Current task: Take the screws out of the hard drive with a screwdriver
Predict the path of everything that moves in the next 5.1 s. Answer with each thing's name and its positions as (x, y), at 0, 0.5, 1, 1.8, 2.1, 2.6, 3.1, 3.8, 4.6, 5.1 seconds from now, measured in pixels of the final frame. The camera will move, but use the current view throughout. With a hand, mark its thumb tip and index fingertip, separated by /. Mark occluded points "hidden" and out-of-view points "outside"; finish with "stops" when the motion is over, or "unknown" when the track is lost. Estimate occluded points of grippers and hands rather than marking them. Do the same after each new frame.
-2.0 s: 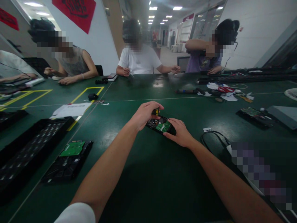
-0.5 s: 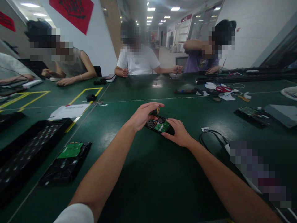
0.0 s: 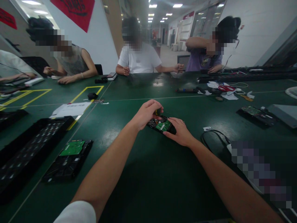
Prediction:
yellow and black screwdriver: (158, 112) (156, 110) (156, 111) (157, 112) (155, 111) (156, 111) (155, 111) (152, 109) (156, 110) (155, 113)
left hand: (162, 104)/(161, 107) (158, 103)/(161, 106) (159, 104)/(162, 107) (161, 103)/(163, 103) (160, 103)/(158, 105) (159, 103)/(163, 107) (158, 103)/(161, 105) (156, 102)/(158, 105) (158, 103)/(160, 105) (159, 103)/(161, 104)
right hand: (165, 132)/(166, 119) (164, 132)/(167, 118) (164, 133)/(168, 118) (165, 132)/(167, 121) (165, 132)/(167, 121) (165, 133)/(167, 119) (165, 133)/(166, 121) (163, 132)/(167, 125) (165, 132)/(161, 129) (167, 130)/(161, 129)

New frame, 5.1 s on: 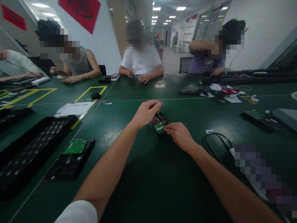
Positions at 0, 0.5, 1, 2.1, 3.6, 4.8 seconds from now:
right hand: (169, 131)/(163, 130) (160, 136)/(164, 130) (163, 133)/(164, 128) (166, 134)/(168, 121) stops

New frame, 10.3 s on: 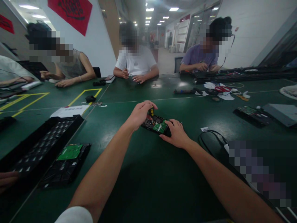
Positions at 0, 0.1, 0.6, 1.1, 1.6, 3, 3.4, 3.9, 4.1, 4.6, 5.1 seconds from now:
left hand: (153, 105)/(157, 109) (153, 104)/(157, 107) (159, 104)/(159, 108) (160, 107)/(162, 107) (151, 104)/(155, 107) (158, 106)/(158, 106) (154, 104)/(158, 104) (157, 105)/(158, 105) (155, 105)/(157, 104) (155, 104)/(157, 101) (159, 107)/(158, 106)

